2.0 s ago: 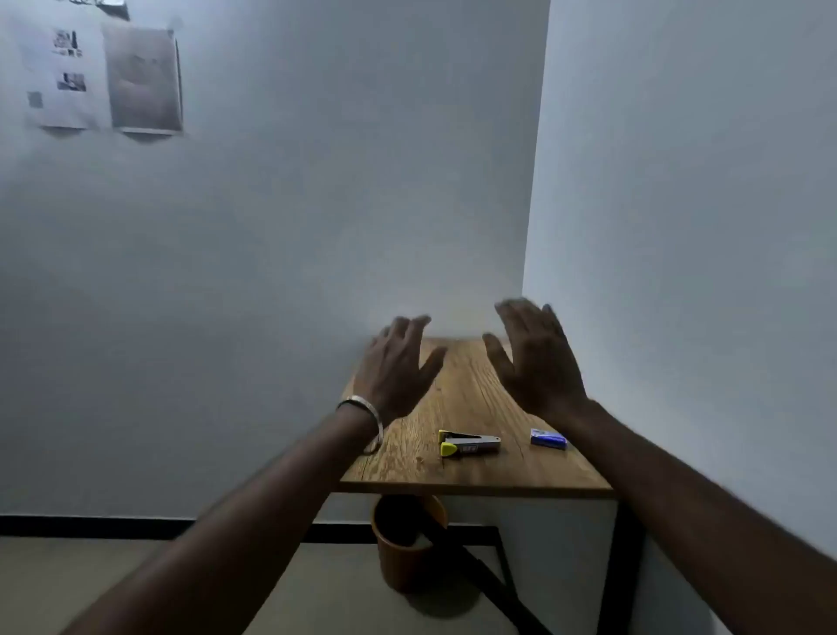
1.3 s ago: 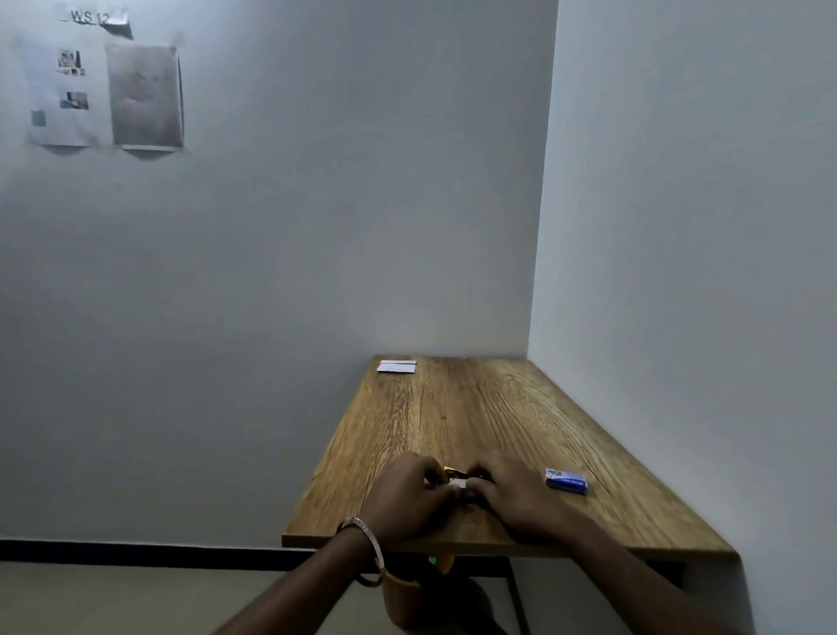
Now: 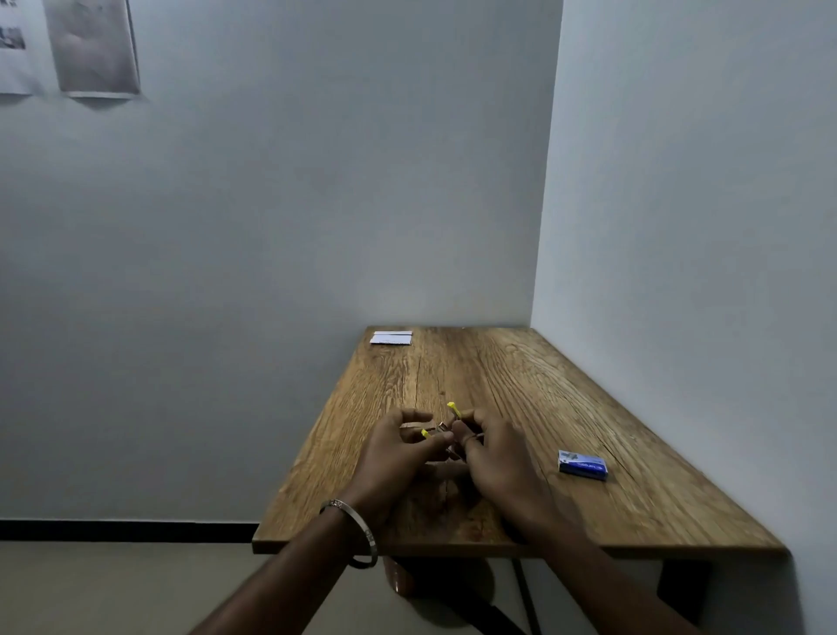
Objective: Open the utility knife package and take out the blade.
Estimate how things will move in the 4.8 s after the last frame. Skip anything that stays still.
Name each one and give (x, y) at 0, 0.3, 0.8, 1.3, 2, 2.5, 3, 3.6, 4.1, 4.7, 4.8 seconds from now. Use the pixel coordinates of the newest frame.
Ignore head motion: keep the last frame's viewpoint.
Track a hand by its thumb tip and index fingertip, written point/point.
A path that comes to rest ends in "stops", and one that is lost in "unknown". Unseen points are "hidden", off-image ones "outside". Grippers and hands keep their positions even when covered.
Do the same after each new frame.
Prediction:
silver stapler with yellow tips: (446, 433) (455, 441) (452, 440) (447, 442) (441, 447) (443, 444) (443, 452) (448, 447) (485, 439) (474, 441) (473, 443)
left hand: (449, 435)/(435, 416) (448, 415)/(461, 425) (452, 417)/(467, 425) (439, 418)/(452, 428) (419, 417)/(401, 392) (419, 442)/(411, 434) (424, 457)/(419, 446) (490, 436)/(496, 422) (479, 442)/(482, 431) (464, 433)/(465, 418) (463, 435)/(474, 415)
right hand: (452, 420)/(446, 422) (452, 411)/(450, 414) (454, 417)/(451, 421) (462, 417)/(458, 424) (477, 433)/(479, 423) (484, 431)/(487, 421) (480, 436)/(484, 425) (496, 428)/(487, 417) stops

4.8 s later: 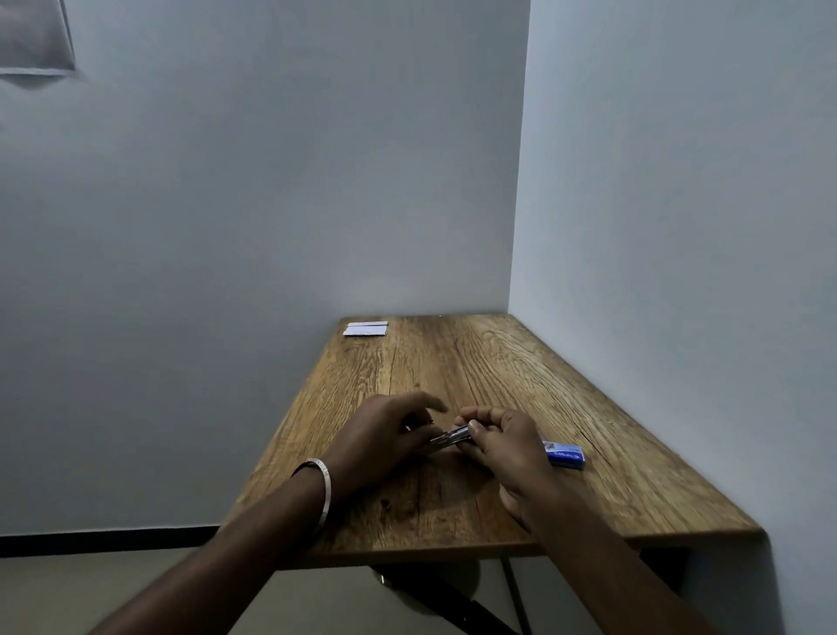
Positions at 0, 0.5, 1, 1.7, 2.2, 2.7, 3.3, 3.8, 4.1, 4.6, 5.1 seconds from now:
silver stapler with yellow tips: (445, 439) (439, 442) (442, 443) (425, 445) (413, 447) (409, 450) (400, 450) (403, 450) (404, 449) (421, 420) (428, 409)
left hand: (436, 430)/(447, 408) (429, 429)/(440, 419) (430, 432)/(441, 426) (406, 432)/(411, 411) (401, 434)/(407, 422) (404, 450)/(412, 424) (404, 450)/(412, 421) (404, 454)/(411, 413) (404, 452)/(411, 428) (416, 430)/(417, 412) (409, 432)/(422, 426)
right hand: (472, 426)/(460, 415) (469, 428)/(456, 423) (463, 430)/(454, 425) (469, 430)/(459, 422) (459, 430)/(453, 421) (469, 448)/(447, 435) (442, 441)/(421, 438) (436, 445)/(418, 439) (444, 432)/(427, 421) (465, 422)/(457, 433) (459, 421)/(426, 415)

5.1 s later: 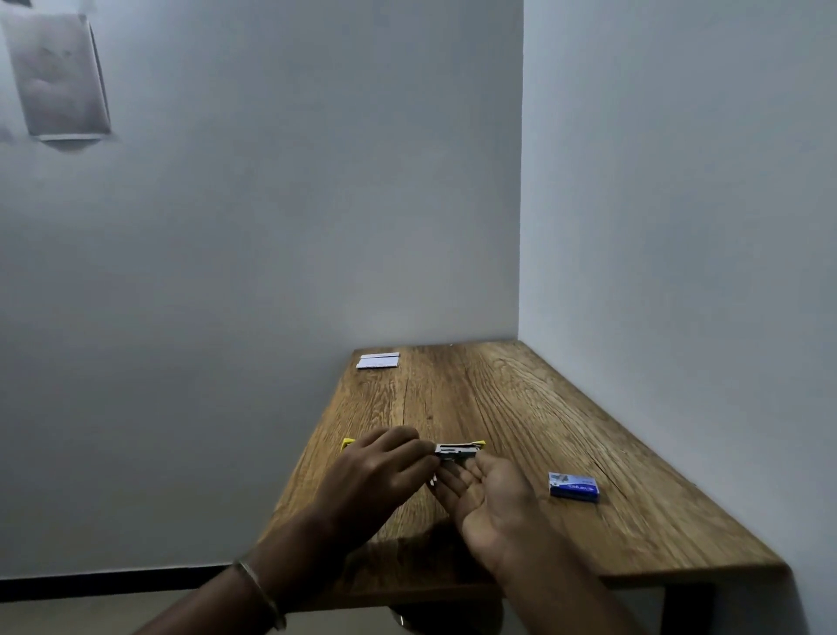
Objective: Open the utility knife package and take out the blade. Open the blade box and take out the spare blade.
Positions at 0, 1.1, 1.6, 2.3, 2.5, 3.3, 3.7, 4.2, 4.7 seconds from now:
silver stapler with yellow tips: (439, 450) (428, 459) (430, 472) (433, 475) (433, 475) (412, 477) stops
small blue staple box: (574, 487) (574, 487) (574, 487) (574, 487) (574, 487) (486, 503) (488, 504) (488, 502) (498, 502)
left hand: (424, 467)/(436, 462) (422, 464)/(420, 448) (427, 475)/(424, 458) (427, 480)/(427, 462) (429, 480)/(425, 458) (454, 493)/(455, 480) (463, 494)/(459, 474) (473, 503)/(476, 475) (476, 509)/(478, 479)
right hand: (472, 456)/(439, 450) (478, 471)/(472, 465) (538, 457)/(534, 446) (568, 438)/(562, 430) (576, 472)/(574, 456) (488, 509)/(479, 477) (488, 512)/(477, 476) (508, 509)/(493, 473) (530, 505)/(514, 471)

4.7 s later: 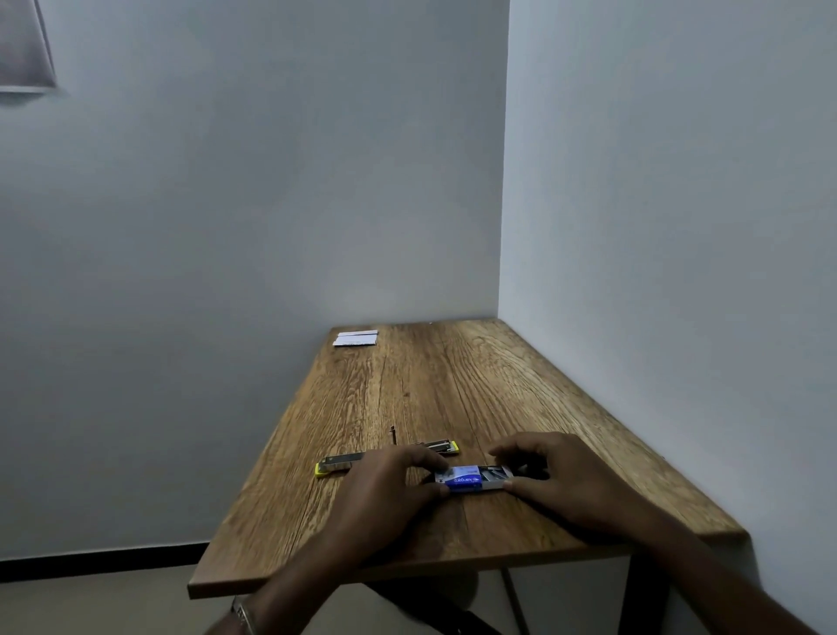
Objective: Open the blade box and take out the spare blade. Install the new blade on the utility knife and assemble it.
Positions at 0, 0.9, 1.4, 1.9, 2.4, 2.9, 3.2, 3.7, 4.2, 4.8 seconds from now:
small blue staple box: (471, 478) (470, 477) (470, 478) (471, 477) (473, 477) (471, 477) (475, 477) (522, 472) (511, 476) (511, 476)
silver strip of staples: hidden hidden hidden hidden hidden hidden (500, 448) (527, 440) (468, 418) (412, 442)
left hand: (448, 485)/(451, 456) (451, 481)/(449, 454) (450, 483)/(450, 454) (450, 481)/(450, 454) (450, 483)/(450, 455) (449, 484)/(449, 455) (451, 484)/(451, 454) (501, 474)/(494, 450) (392, 433)/(393, 426) (382, 453)/(382, 433)
right hand: (502, 480)/(487, 447) (492, 460)/(492, 460) (490, 458)/(476, 442) (492, 450)/(490, 445) (500, 450)/(492, 441) (490, 461)/(484, 454) (502, 450)/(490, 441) (536, 449)/(526, 433) (472, 424)/(467, 415) (417, 441)/(411, 437)

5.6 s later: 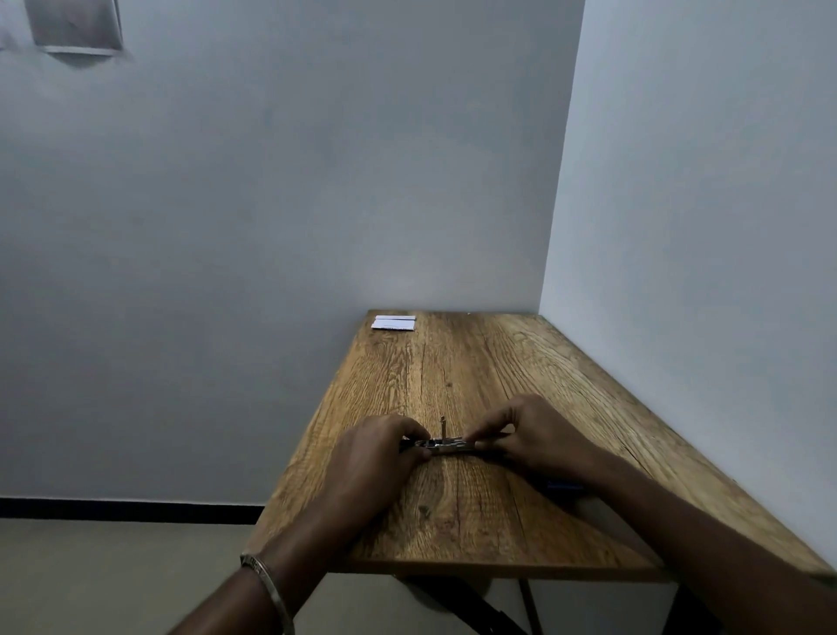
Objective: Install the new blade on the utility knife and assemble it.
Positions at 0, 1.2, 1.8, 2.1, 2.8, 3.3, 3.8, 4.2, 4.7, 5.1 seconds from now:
silver stapler with yellow tips: (434, 446) (442, 448) (438, 447) (438, 449) (445, 448) (448, 444) (489, 430) (478, 421) (485, 411) (479, 407)
left hand: (430, 444)/(431, 427) (431, 445)/(432, 430) (430, 444)/(431, 430) (431, 446)/(431, 431) (430, 451)/(420, 421) (411, 421)/(406, 417) (486, 428)/(489, 405) (475, 436)/(477, 421) (489, 407)/(496, 425) (486, 414)/(490, 424)
right hand: (475, 445)/(467, 439) (488, 417)/(480, 407) (470, 433)/(463, 426) (471, 439)/(469, 437) (498, 449)/(491, 434) (493, 443)/(488, 432) (498, 445)/(490, 433) (496, 426)/(495, 429) (492, 365)/(462, 393) (489, 369)/(452, 395)

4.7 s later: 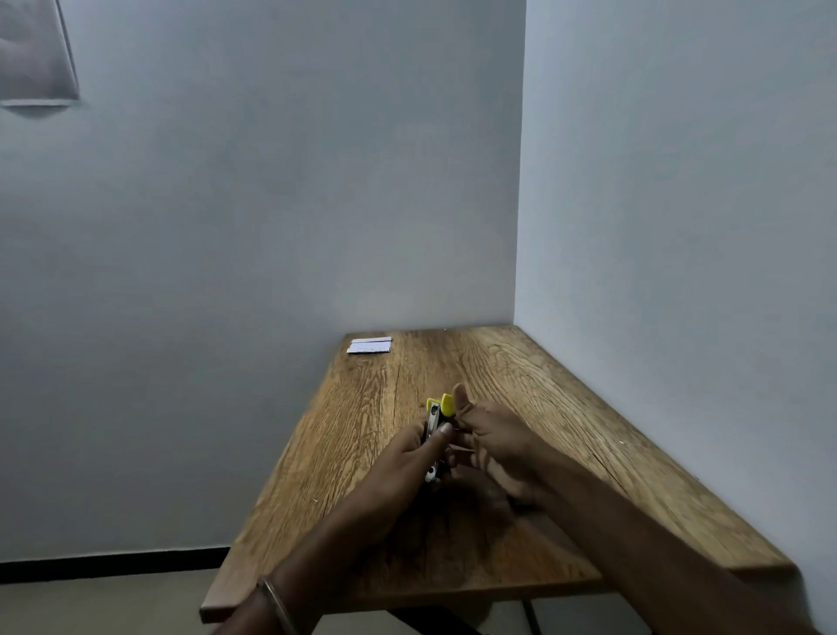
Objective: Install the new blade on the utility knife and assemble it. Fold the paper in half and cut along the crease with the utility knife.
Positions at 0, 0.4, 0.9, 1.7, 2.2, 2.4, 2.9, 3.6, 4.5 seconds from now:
silver stapler with yellow tips: (437, 433) (435, 430) (436, 427) (598, 414) (591, 442) (590, 442) (590, 444) hidden hidden
left hand: (449, 427)/(458, 444) (448, 434)/(453, 444) (453, 435)/(452, 423) (449, 426)/(432, 407) (454, 435)/(437, 414) (456, 437)/(437, 415) (457, 441)/(438, 415) (413, 400)/(403, 372) (366, 352)/(357, 344)
right hand: (447, 385)/(425, 415) (448, 389)/(416, 417) (458, 382)/(414, 410) (586, 410)/(596, 423) (579, 449)/(592, 447) (576, 447)/(587, 437) (577, 447)/(591, 424) (423, 396)/(422, 352) (383, 357)/(379, 344)

